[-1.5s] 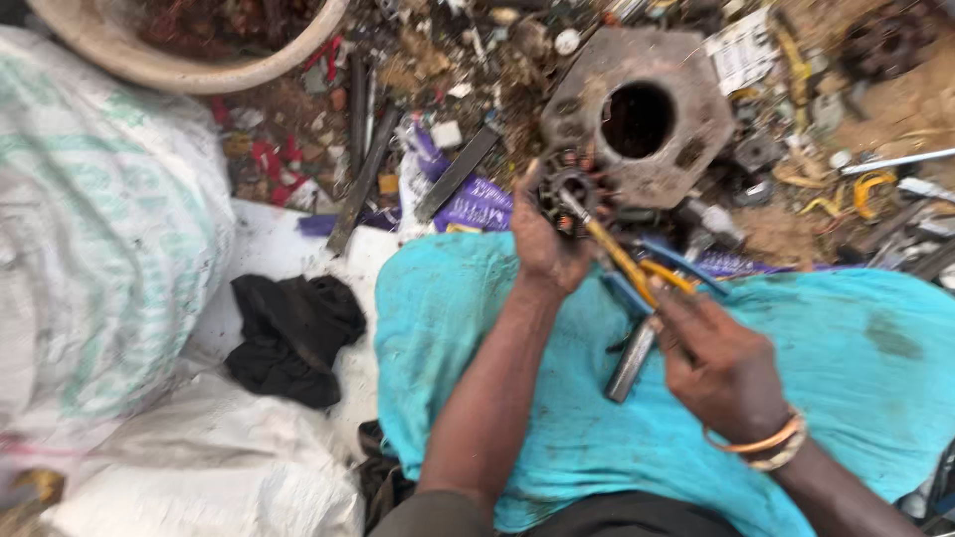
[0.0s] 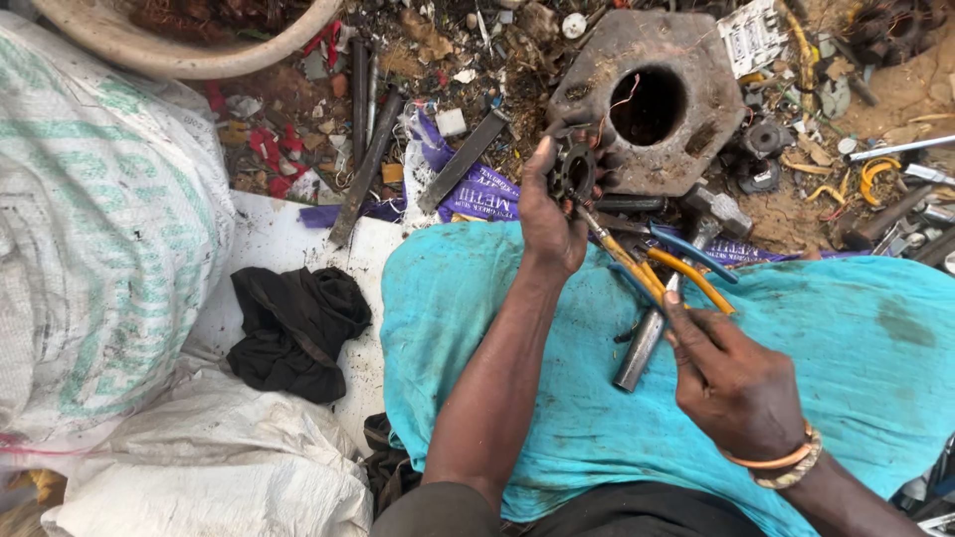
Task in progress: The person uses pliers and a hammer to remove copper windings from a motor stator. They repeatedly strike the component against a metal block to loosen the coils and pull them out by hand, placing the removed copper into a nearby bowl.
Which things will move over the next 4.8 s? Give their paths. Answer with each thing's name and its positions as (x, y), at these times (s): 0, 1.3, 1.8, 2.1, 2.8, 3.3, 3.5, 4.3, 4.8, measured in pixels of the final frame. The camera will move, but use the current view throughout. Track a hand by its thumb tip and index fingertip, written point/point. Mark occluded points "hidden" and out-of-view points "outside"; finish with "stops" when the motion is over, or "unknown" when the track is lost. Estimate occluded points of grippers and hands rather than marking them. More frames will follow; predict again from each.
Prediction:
screwdriver with yellow shaft and green handle: (642, 277) (669, 305) (663, 293) (666, 293) (641, 287) (646, 307) (633, 302) (649, 311) (649, 312)
left hand: (543, 146)/(582, 119) (527, 154)/(584, 135) (531, 157)/(578, 131) (537, 156)/(579, 130) (521, 150)/(572, 127) (522, 153)/(577, 131) (519, 151)/(571, 128) (522, 157)/(569, 132) (515, 157)/(565, 133)
right hand: (678, 344)/(674, 300) (689, 368)/(688, 318) (694, 357)/(691, 312) (709, 354)/(702, 312) (682, 355)/(654, 295) (686, 341)/(661, 318) (654, 346)/(646, 312) (680, 357)/(665, 319) (679, 361)/(667, 324)

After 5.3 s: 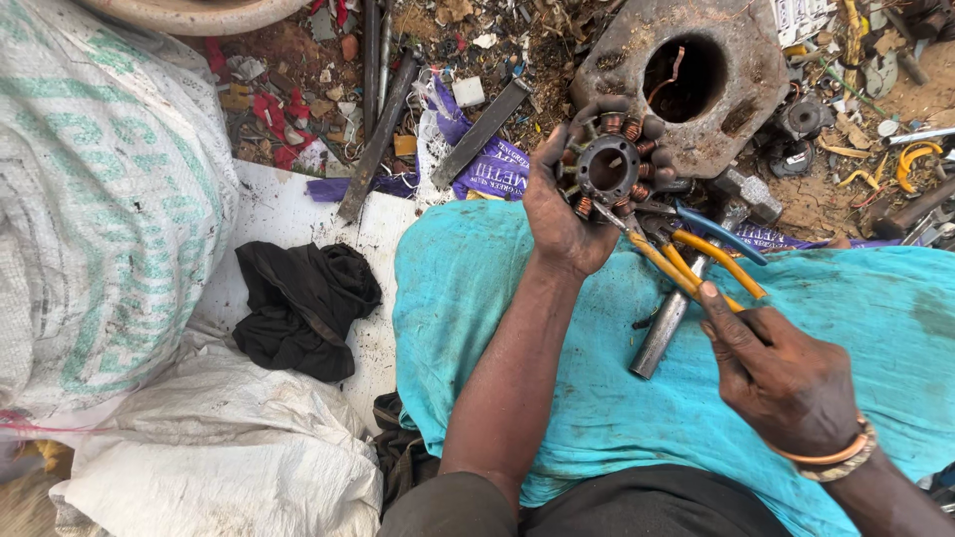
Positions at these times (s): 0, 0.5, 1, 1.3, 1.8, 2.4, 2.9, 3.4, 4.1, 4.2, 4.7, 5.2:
round motor stator with copper coils: (607, 167) (635, 179) (734, 193) (752, 195) (745, 193) (722, 200) (725, 198) (716, 196) (706, 169) (708, 170) (715, 162) (711, 161)
screwdriver with yellow shaft and green handle: (683, 280) (766, 253) (812, 212) (846, 223) (842, 214) (830, 210) (806, 199) (787, 189) (772, 163) (773, 163) (772, 162) (767, 170)
left hand: (556, 126)/(619, 107) (590, 131)/(665, 122) (682, 200)/(682, 177) (702, 214)/(695, 190) (689, 204)/(688, 183) (661, 197)/(669, 176) (671, 212)/(669, 190) (664, 218)/(676, 186) (674, 182)/(681, 170) (675, 181)/(682, 168) (692, 184)/(694, 161) (698, 187)/(702, 174)
right hand: (710, 337)/(704, 290) (737, 283)/(744, 258) (739, 212)/(769, 193) (759, 218)/(796, 200) (755, 215)/(791, 195) (747, 217)/(771, 199) (750, 207)/(749, 184) (739, 205)/(737, 184) (731, 182)/(727, 163) stops

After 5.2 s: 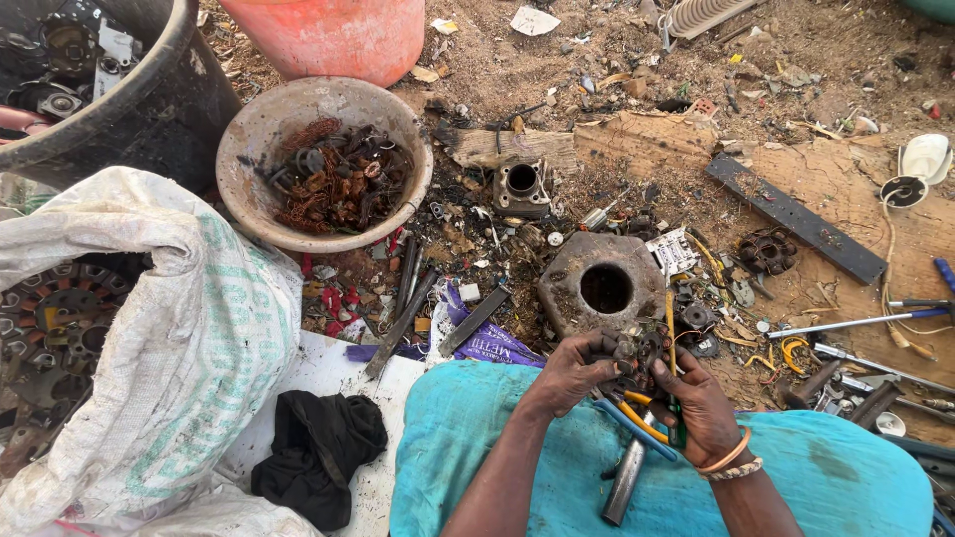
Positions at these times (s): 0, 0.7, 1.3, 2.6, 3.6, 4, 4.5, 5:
round motor stator with copper coils: (639, 349) (648, 362) (668, 342) (615, 318) (590, 287) (564, 297) (518, 298) (537, 299)
screwdriver with yellow shaft and green handle: (673, 354) (687, 346) (719, 344) (656, 316) (734, 334) stops
left hand: (630, 366)/(631, 356) (634, 355)/(636, 345) (617, 358)/(601, 337) (600, 332)/(578, 309) (597, 304)/(583, 270) (557, 279)/(552, 270) (498, 265)/(507, 256) (543, 277)/(529, 267)
right hand: (659, 365)/(652, 350) (671, 365)/(664, 344) (682, 349)/(693, 345) (629, 315)/(632, 308) (612, 360)/(602, 343) (631, 378)/(619, 361) (677, 416)/(662, 394) (609, 341)/(600, 301)

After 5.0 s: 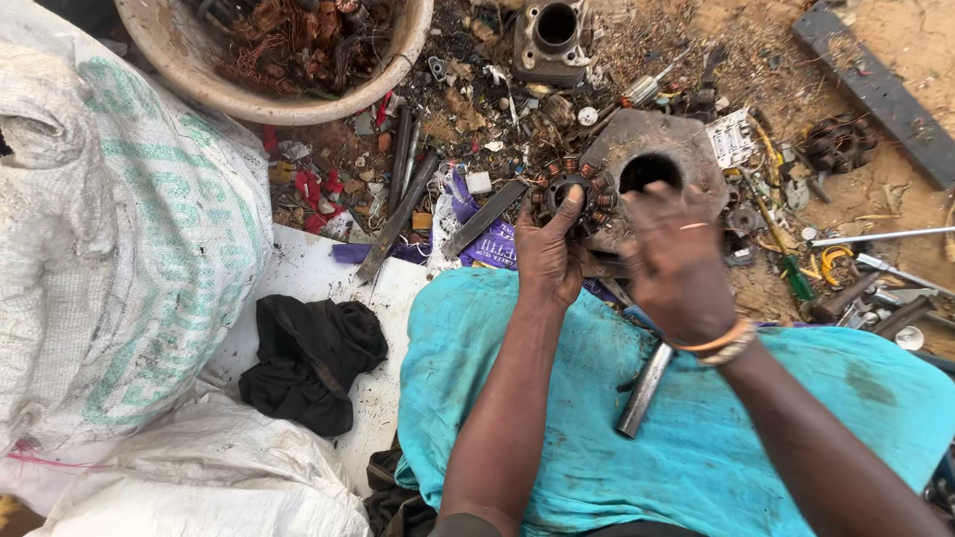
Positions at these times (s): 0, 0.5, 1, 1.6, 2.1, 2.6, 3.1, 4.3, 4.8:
round motor stator with copper coils: (569, 195) (552, 209) (523, 202) (527, 194) (530, 194) (514, 197) (512, 195) (516, 197) (518, 204)
thin copper wire strand: (689, 227) (612, 221) (630, 201) (653, 174) (586, 189) hidden hidden hidden outside
left hand: (581, 167)/(560, 151) (547, 171)/(540, 168) (535, 174)/(534, 175) (519, 175)/(521, 169) (518, 174)/(520, 171) (508, 172)/(506, 179) (487, 173)/(491, 166) (522, 178)/(513, 174) (507, 192)/(494, 180)
right hand: (644, 248)/(642, 200) (650, 279)/(615, 240) (672, 263)/(641, 238) (768, 161)/(733, 134) (617, 226)/(589, 183) (640, 242)/(631, 245) (734, 130)/(699, 107) (642, 247)/(612, 235) (721, 32)/(668, 39)

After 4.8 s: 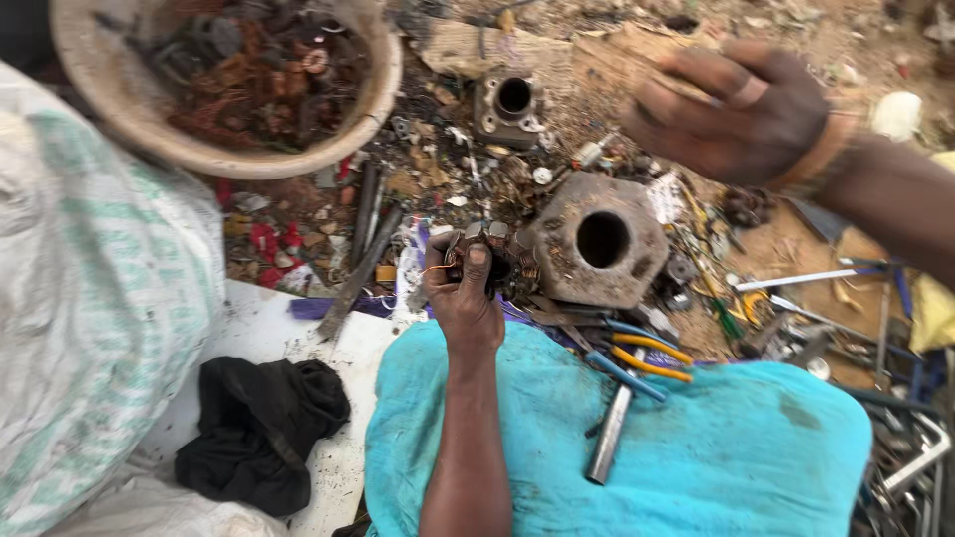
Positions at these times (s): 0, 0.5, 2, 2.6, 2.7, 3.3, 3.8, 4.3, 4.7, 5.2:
round motor stator with copper coils: (483, 261) (478, 258) (467, 253) (464, 253) (463, 251) (470, 243) (452, 246) (471, 249) (470, 246) (461, 246)
thin copper wire strand: (657, 92) (551, 211) (552, 246) (555, 238) (541, 239) (579, 246) (616, 254) (529, 227) (552, 228) (588, 242)
left hand: (473, 249)/(459, 238) (472, 237)/(459, 229) (467, 232)/(457, 235) (455, 236)/(447, 231) (453, 237)/(446, 234) (460, 231)/(452, 229) (440, 231)/(429, 234) (459, 231)/(454, 235) (465, 228)/(458, 230) (457, 230)/(450, 228)
right hand: (659, 121)/(617, 124) (585, 247)/(551, 196) (567, 263)/(545, 248) (591, 228)/(574, 216) (582, 250)/(562, 229) (559, 244)/(538, 222) (582, 263)/(562, 251) (543, 269)/(514, 224) (569, 253)/(542, 240) (604, 276)/(570, 254)

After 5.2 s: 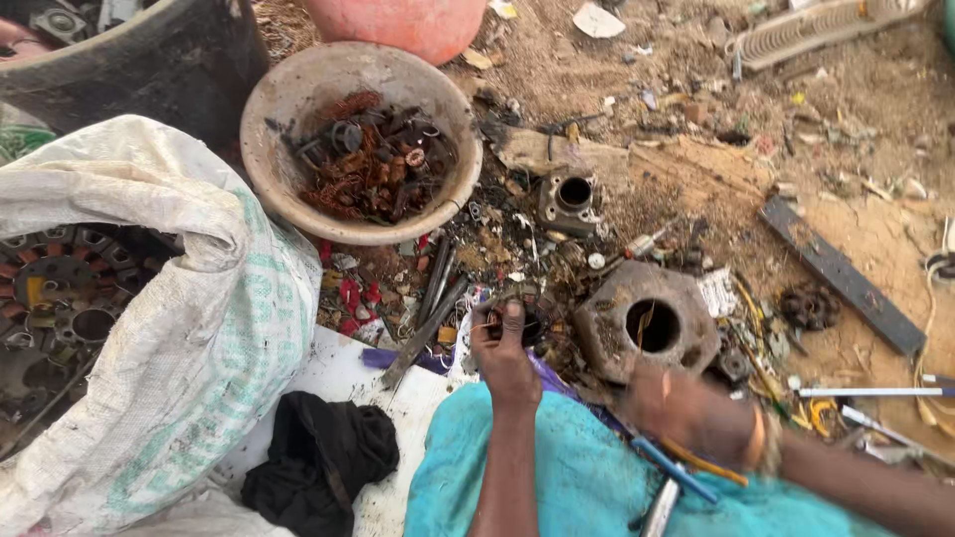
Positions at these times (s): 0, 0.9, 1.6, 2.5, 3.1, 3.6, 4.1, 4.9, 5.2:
thin copper wire strand: (642, 328) (614, 313) (612, 289) (591, 316) (587, 350) (601, 318) (580, 334) (635, 359) (616, 347)
left hand: (518, 304)/(513, 302) (521, 306)/(515, 299) (536, 304)/(528, 300) (537, 293)/(529, 289) (534, 293)/(525, 294) (526, 297)/(512, 290) (524, 297)/(521, 295) (517, 303)/(511, 300) (511, 299)/(507, 294)
right hand: (656, 363)/(624, 337) (611, 356)/(578, 311) (665, 310)/(634, 290) (619, 325)/(592, 313) (653, 363)/(614, 345) (686, 320)/(666, 310) (630, 362)/(598, 333) (630, 385)/(621, 373) (648, 355)/(649, 348)

